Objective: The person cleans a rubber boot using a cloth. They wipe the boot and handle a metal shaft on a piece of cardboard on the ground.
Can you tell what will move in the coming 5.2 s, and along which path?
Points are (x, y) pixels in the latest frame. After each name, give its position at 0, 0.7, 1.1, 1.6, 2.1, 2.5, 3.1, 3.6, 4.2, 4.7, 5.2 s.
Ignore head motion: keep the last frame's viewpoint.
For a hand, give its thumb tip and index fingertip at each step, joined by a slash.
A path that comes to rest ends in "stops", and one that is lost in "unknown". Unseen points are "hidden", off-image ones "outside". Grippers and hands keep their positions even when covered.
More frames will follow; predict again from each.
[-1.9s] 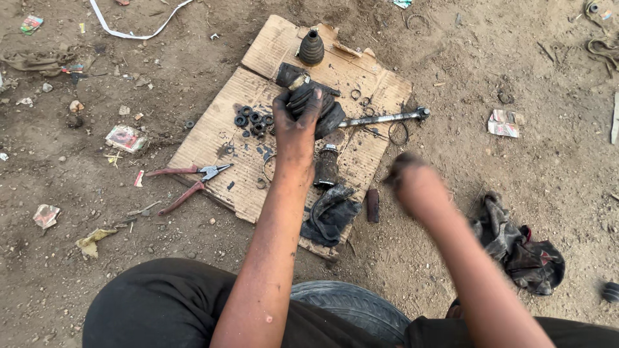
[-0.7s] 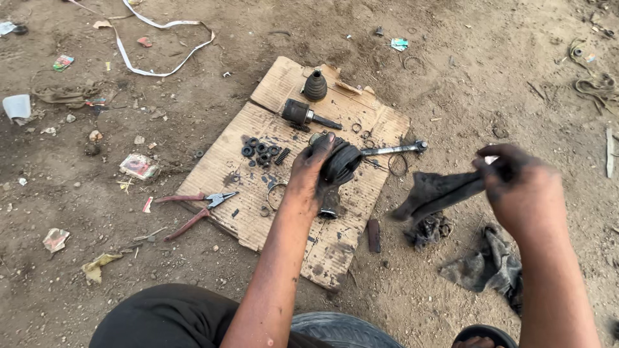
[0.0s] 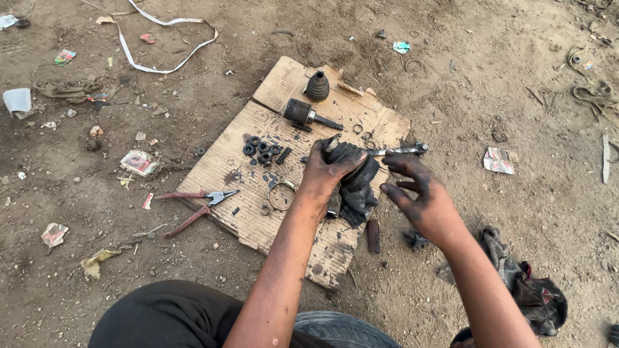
black ribbed rubber boot with clamp: (346, 159) (358, 165) (357, 168) (323, 158) (332, 164) (327, 163) (324, 160) (327, 163) (355, 166) (375, 171) (379, 174)
dark greasy wiping cloth: (359, 193) (363, 198) (363, 198) (363, 198) (363, 198) (363, 198) (363, 198) (355, 191) (480, 217) (429, 186) (419, 204)
left hand: (363, 157)/(320, 144) (367, 162)/(332, 149) (366, 155)/(342, 153) (327, 141)/(316, 142) (334, 146)/(312, 151) (332, 146)/(292, 155) (329, 145)/(288, 154) (330, 147)/(290, 157) (359, 151)/(334, 145) (388, 157)/(342, 154) (388, 164)/(348, 163)
right hand: (382, 190)/(385, 163) (366, 195)/(382, 158) (367, 196)/(380, 162) (463, 214)/(477, 179) outside (498, 314)/(469, 281) (476, 275)/(477, 270) (370, 214)/(380, 207) (531, 166)/(510, 160) (444, 192)/(446, 155) (410, 204)/(422, 158)

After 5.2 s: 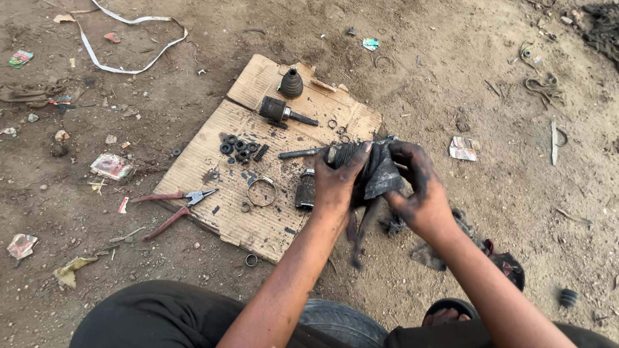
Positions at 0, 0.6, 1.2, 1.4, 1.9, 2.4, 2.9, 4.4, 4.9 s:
black ribbed rubber boot with clamp: (354, 164) (371, 162) (379, 172) (376, 173) (355, 169) (353, 168) (378, 182) (401, 164) (372, 155)
dark greasy wiping cloth: (381, 180) (404, 176) (412, 171) (406, 162) (387, 183) (384, 189) (413, 193) (460, 167) (406, 161)
left hand: (361, 154)/(325, 156) (383, 163)/(364, 138) (405, 176)/(375, 148) (405, 180)/(373, 148) (369, 155)/(347, 148) (357, 156)/(339, 150) (369, 160)/(351, 151) (415, 192)/(408, 142) (383, 176)/(380, 132)
right hand: (383, 190)/(391, 146) (406, 184)/(405, 145) (413, 161)/(387, 166) (415, 166)/(394, 162) (392, 185)/(384, 179) (393, 189)/(381, 182) (412, 173)/(394, 170) (430, 193)/(434, 192) (404, 160)/(393, 169)

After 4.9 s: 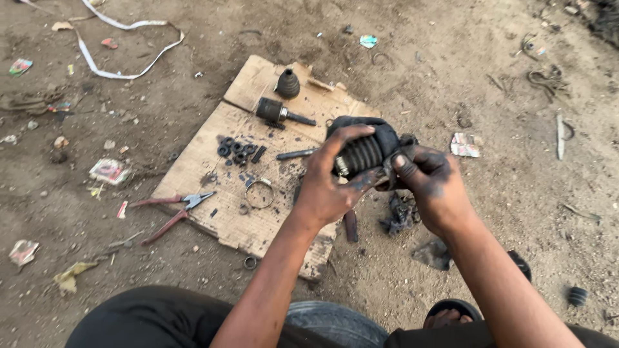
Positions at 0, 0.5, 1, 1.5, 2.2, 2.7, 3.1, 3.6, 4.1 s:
black ribbed rubber boot with clamp: (364, 154) (363, 164) (360, 164) (353, 163) (342, 158) (343, 159) (356, 162) (359, 146) (351, 163)
dark greasy wiping cloth: (397, 159) (391, 161) (392, 158) (383, 168) (396, 161) (384, 170) (386, 179) (389, 176) (377, 185)
left hand: (377, 176)/(371, 130) (381, 187)/(378, 143) (382, 184)/(375, 148) (372, 176)/(367, 150) (345, 162)/(341, 143) (348, 164)/(345, 144) (371, 182)/(365, 132) (369, 166)/(367, 146) (365, 167)/(345, 148)
right hand: (397, 159)/(387, 168) (393, 151)/(382, 157) (394, 152)/(385, 160) (387, 157)/(369, 162) (425, 150)/(415, 150) (398, 169)/(388, 157) (386, 170)/(381, 165) (401, 172)/(388, 167) (392, 182)/(374, 172)

